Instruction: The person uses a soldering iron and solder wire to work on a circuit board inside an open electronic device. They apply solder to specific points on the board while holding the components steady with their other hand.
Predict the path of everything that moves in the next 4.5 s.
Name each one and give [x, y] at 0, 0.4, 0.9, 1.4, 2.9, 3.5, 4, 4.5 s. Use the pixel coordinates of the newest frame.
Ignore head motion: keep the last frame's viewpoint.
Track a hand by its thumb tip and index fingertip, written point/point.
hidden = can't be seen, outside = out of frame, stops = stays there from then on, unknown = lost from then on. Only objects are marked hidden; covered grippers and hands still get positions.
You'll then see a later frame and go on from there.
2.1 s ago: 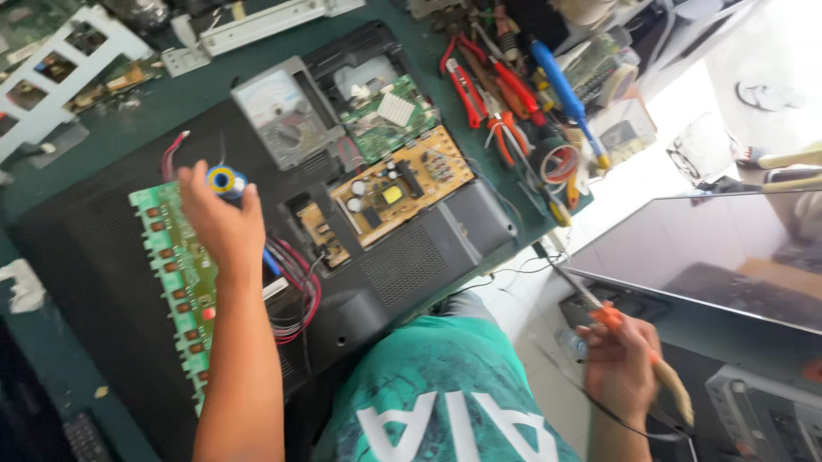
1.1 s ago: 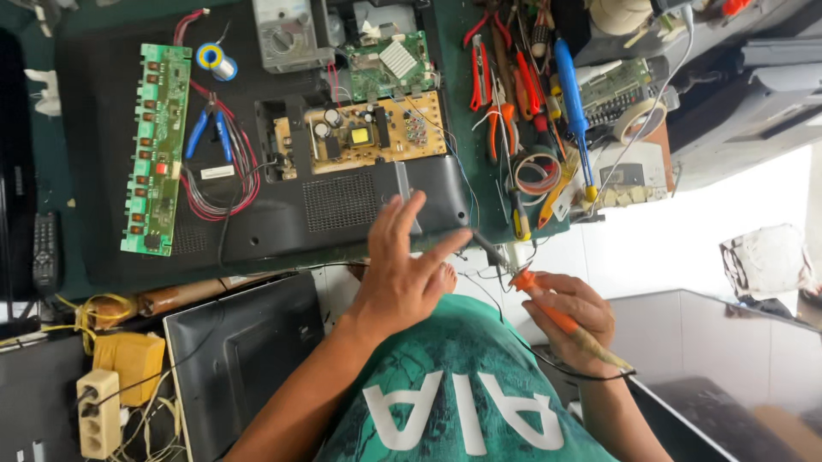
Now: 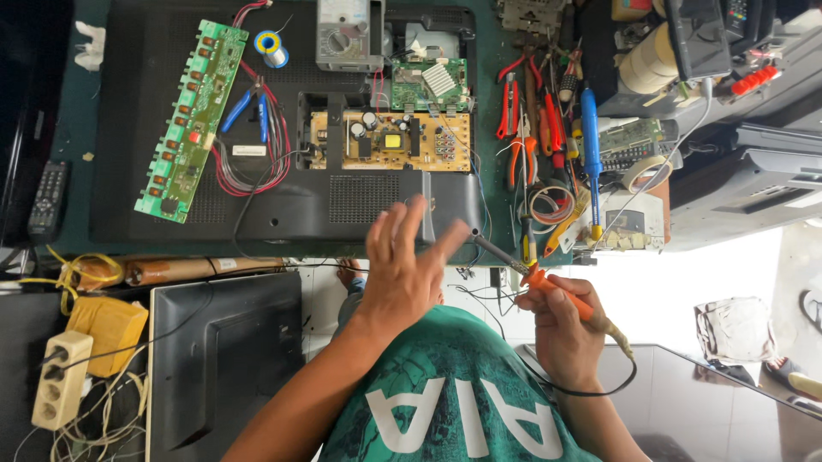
orange soldering iron: [536, 277] [542, 278] [548, 299] [561, 284] [514, 261] [598, 214] [605, 227] [619, 238]
grey analog multimeter: [349, 31] [349, 31] [349, 31] [349, 31] [352, 21] [345, 11] stops
left hand: [430, 254]/[445, 221] [454, 267]/[459, 250] [435, 255]/[415, 259] [384, 261]/[370, 260] [349, 71]/[352, 40] [361, 84]/[361, 88] [388, 85]/[388, 89] [389, 91]/[386, 97]
right hand: [557, 290]/[554, 283] [566, 281]/[555, 289] [561, 302]/[556, 305] [581, 297]/[579, 295] [538, 294]/[539, 292] [611, 248]/[614, 248] [616, 259]/[615, 259] [627, 269]/[626, 268]

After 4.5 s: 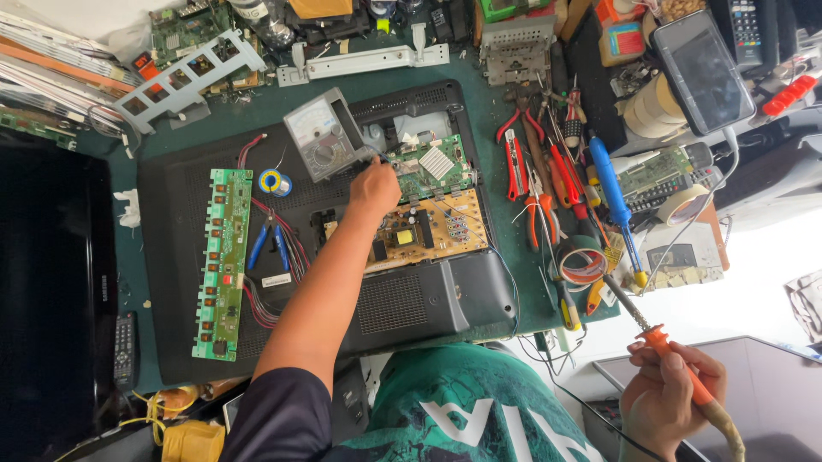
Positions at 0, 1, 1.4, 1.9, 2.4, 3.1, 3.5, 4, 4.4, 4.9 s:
orange soldering iron: [656, 339] [630, 346] [634, 357] [636, 325] [561, 155] [528, 79] [516, 83] stops
blue-handled wire cutters: [270, 240] [270, 240] [270, 240] [270, 240] [270, 240] [270, 240] [270, 240] [270, 240] [270, 240] [308, 271]
short red and black wire: hidden hidden hidden [360, 200] [363, 198] [366, 191] [378, 201] [356, 198] [351, 198] [349, 191]
left hand: [388, 185]/[387, 190] [385, 180]/[387, 183] [400, 184]/[398, 185] [356, 189]/[360, 187] [354, 195]/[354, 187] [355, 218]/[353, 213] [362, 212]/[361, 207] [354, 218]/[351, 211] [352, 193]/[351, 188] [346, 185]/[347, 175]
right hand: [675, 355]/[675, 351] [655, 362]/[656, 358] [657, 373]/[658, 368] [663, 343]/[668, 339] [552, 191]/[554, 165] [532, 115]/[520, 96] [572, 145]/[565, 128] [540, 295]/[545, 287] [315, 284]/[321, 277] [298, 248]/[307, 239]

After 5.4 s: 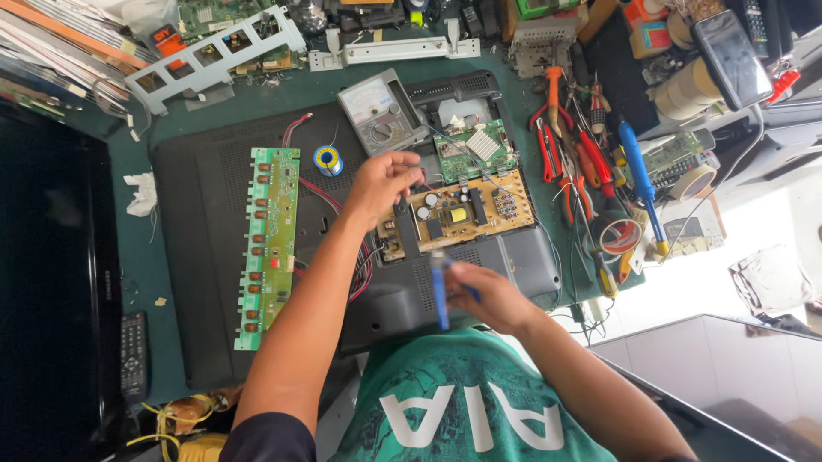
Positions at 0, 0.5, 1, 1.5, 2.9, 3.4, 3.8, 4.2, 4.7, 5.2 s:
orange soldering iron: [554, 76] [554, 76] [554, 76] [554, 76] [554, 76] [554, 76] [554, 76] [554, 76] [550, 78] [576, 67]
blue and yellow solder spool: [327, 160] [327, 160] [327, 160] [327, 160] [327, 160] [315, 162] [396, 107] [394, 121] stops
blue-handled wire cutters: [448, 285] [485, 203] [480, 199] [478, 196] [606, 188] stops
short red and black wire: [424, 178] [439, 180] [448, 183] [451, 179] [415, 178] [413, 180] [411, 181] [409, 171] [418, 179] [415, 174]
left hand: [418, 171]/[418, 162] [442, 187]/[439, 183] [449, 189]/[446, 184] [453, 186]/[450, 182] [392, 211]/[391, 207] [397, 219]/[396, 215] [397, 194]/[396, 190] [397, 189]/[398, 184] [398, 195]/[397, 190] [400, 176]/[398, 178]
right hand: [449, 266]/[449, 284] [491, 211]/[490, 218] [471, 202]/[481, 202] [468, 201]/[481, 205] [496, 165]/[496, 154] [321, 169]/[315, 171] [382, 123]/[399, 105] [382, 122]/[404, 109] [539, 96]/[555, 90] [584, 90]/[575, 77]

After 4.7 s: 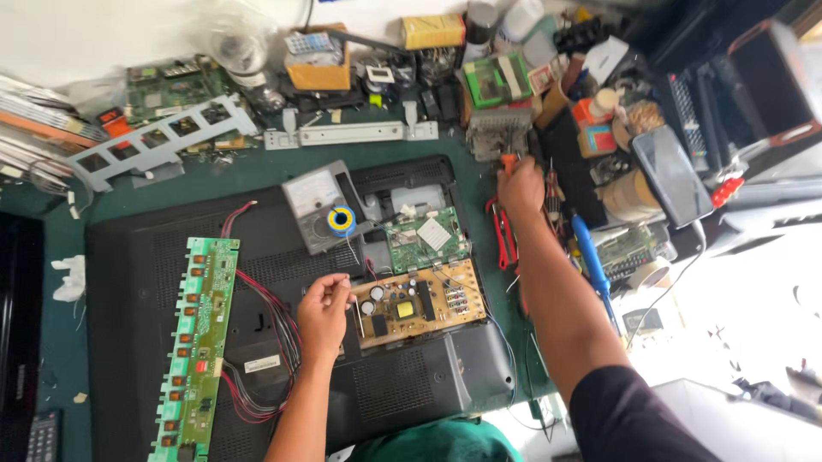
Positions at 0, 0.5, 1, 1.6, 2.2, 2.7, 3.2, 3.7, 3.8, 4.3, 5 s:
orange soldering iron: [509, 162] [522, 173] [468, 277] [428, 276] stops
left hand: [345, 286]/[345, 279] [344, 270]/[343, 272] [358, 273]/[354, 275] [364, 272]/[361, 271] stops
right hand: [499, 176]/[515, 171] [531, 194]/[521, 179] [496, 278]/[488, 263] [445, 271]/[446, 271] [442, 269]/[443, 269] stops

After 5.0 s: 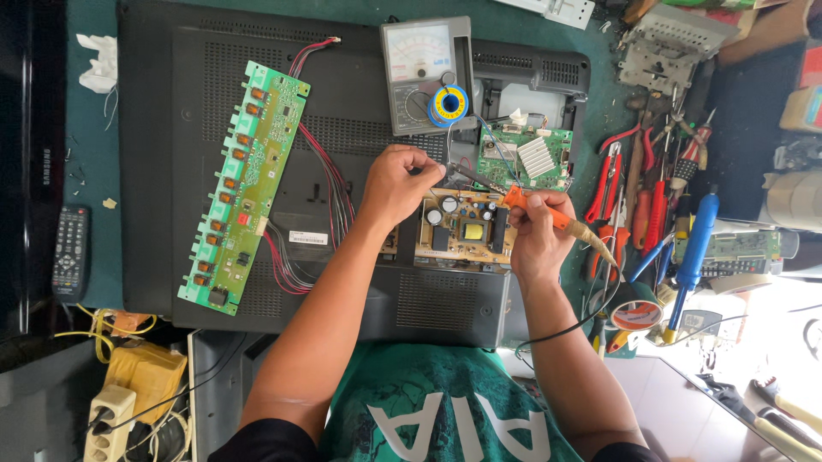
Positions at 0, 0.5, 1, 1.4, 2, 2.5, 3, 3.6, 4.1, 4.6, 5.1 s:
orange soldering iron: [515, 198] [668, 200] [729, 182] [631, 249] [571, 275] [529, 258] [517, 245] [515, 233] [513, 229] [510, 226] [508, 224]
short red and black wire: [450, 171] [447, 171] [466, 177] hidden hidden hidden hidden hidden hidden hidden hidden
left hand: [440, 172]/[437, 167] [439, 171]/[435, 165] [458, 170]/[462, 169] [460, 195]/[462, 201] [451, 174]/[450, 185] [455, 175]/[455, 186] [454, 171]/[453, 184] [456, 172]/[453, 185] [460, 171]/[458, 185] [464, 170]/[461, 183] [466, 167]/[462, 181]
right hand: [537, 195]/[534, 198] [690, 221]/[684, 209] [745, 198]/[741, 191] [656, 274]/[650, 263] [590, 288]/[592, 284] [541, 265]/[546, 268] [528, 249]/[535, 255] [528, 236]/[531, 241] [525, 229]/[529, 237] [521, 226]/[526, 234] [519, 224]/[525, 232]

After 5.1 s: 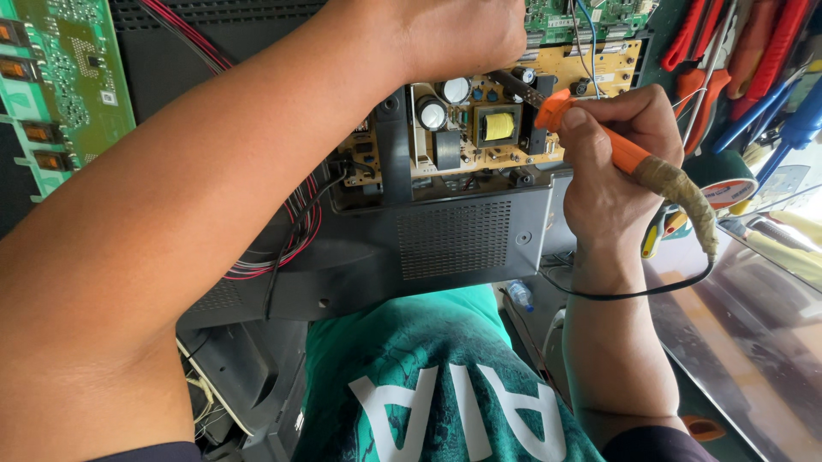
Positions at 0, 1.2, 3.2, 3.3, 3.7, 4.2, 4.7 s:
orange soldering iron: [555, 112] [558, 107] [633, 163] [641, 173] [650, 186] [657, 191] [701, 250]
right hand: [577, 110]/[583, 122] [582, 104]/[586, 118] [667, 172]/[669, 179] [675, 182]/[685, 191] [684, 199]/[697, 205] [691, 208]/[699, 207] [738, 274]/[748, 272]

